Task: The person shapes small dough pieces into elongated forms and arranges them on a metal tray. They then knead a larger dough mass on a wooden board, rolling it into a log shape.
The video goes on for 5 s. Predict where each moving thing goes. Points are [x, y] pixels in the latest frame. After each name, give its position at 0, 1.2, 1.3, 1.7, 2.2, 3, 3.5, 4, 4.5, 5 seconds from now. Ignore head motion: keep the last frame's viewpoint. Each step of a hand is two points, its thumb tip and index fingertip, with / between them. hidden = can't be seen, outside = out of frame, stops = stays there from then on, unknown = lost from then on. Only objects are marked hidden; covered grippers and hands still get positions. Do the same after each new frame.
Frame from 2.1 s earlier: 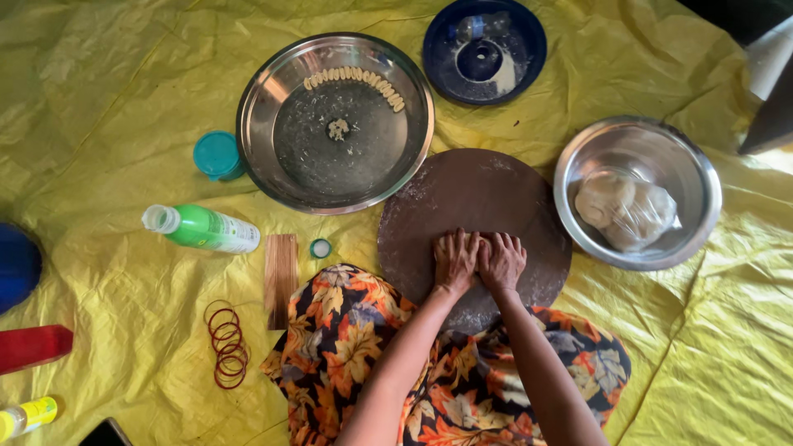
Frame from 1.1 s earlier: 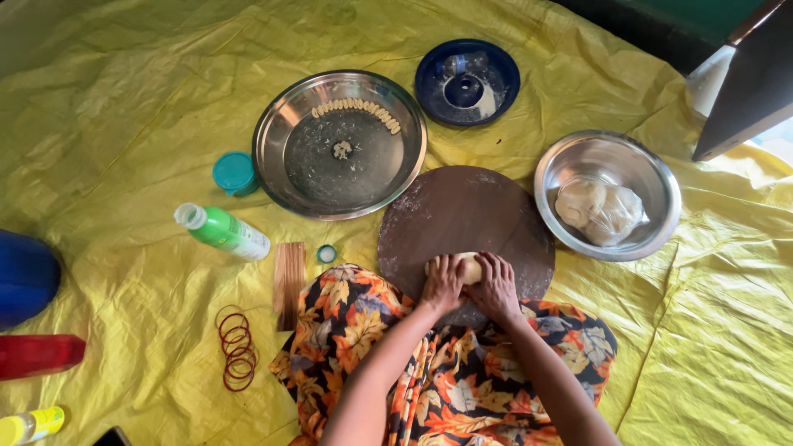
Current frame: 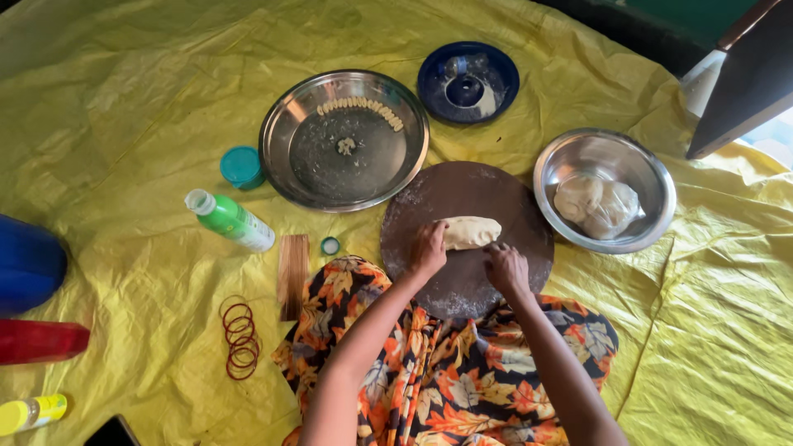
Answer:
large dough log: [466, 233] [469, 247] [467, 255] [462, 272] [535, 122] [455, 245] [453, 250] [450, 250] [455, 283] [510, 170]
left hand: [441, 247]/[443, 230] [453, 239]/[452, 226] [452, 240]/[452, 236] [448, 270]/[451, 261] [491, 165]/[501, 149] [445, 261]/[447, 230] [441, 244]/[443, 236] [438, 240]/[436, 236] [434, 292]/[441, 270] [467, 195]/[482, 176]
right hand: [487, 269]/[486, 253] [464, 232]/[469, 223] [465, 246]/[470, 236] [466, 275]/[466, 259] [532, 171]/[535, 150] [460, 262]/[460, 229] [455, 247]/[451, 227] [457, 238]/[454, 227] [464, 300]/[457, 278] [525, 209]/[526, 191]

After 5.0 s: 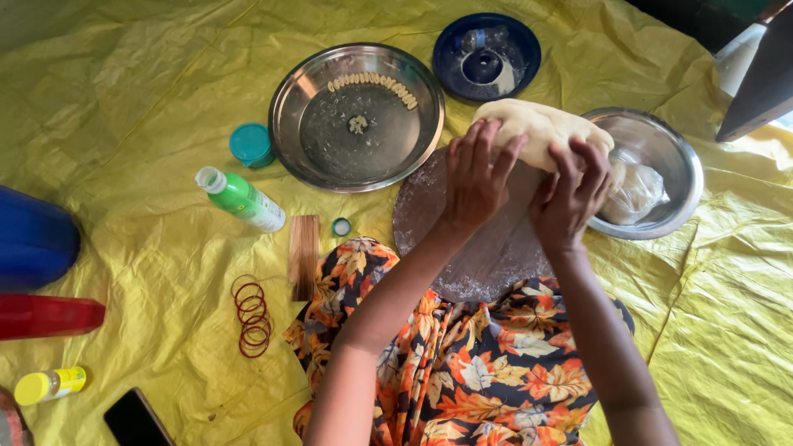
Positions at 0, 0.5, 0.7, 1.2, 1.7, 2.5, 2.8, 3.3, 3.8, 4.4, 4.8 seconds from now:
large dough log: [541, 134] [478, 200] [474, 197] [467, 201] [444, 226] [449, 217] [449, 217] [449, 216] [454, 222] stops
small dough piece: hidden hidden hidden hidden hidden hidden hidden hidden [518, 241] [483, 248] hidden
left hand: [493, 161]/[511, 141] [458, 232]/[459, 212] [497, 225]/[498, 197] [501, 228]/[500, 210] [477, 255]/[471, 257] [479, 250]/[481, 229] [483, 246]/[479, 238] [476, 249]/[481, 234] [488, 250]/[489, 234] [468, 209]/[500, 201] [536, 253]/[556, 247]
right hand: [555, 176]/[558, 156] [513, 255]/[510, 240] [517, 242]/[514, 231] [513, 240]/[517, 227] [486, 255]/[486, 242] [487, 260]/[490, 233] [488, 249]/[491, 225] [492, 245]/[495, 243] [530, 247]/[521, 245] [519, 252]/[511, 243] [541, 251]/[548, 211]

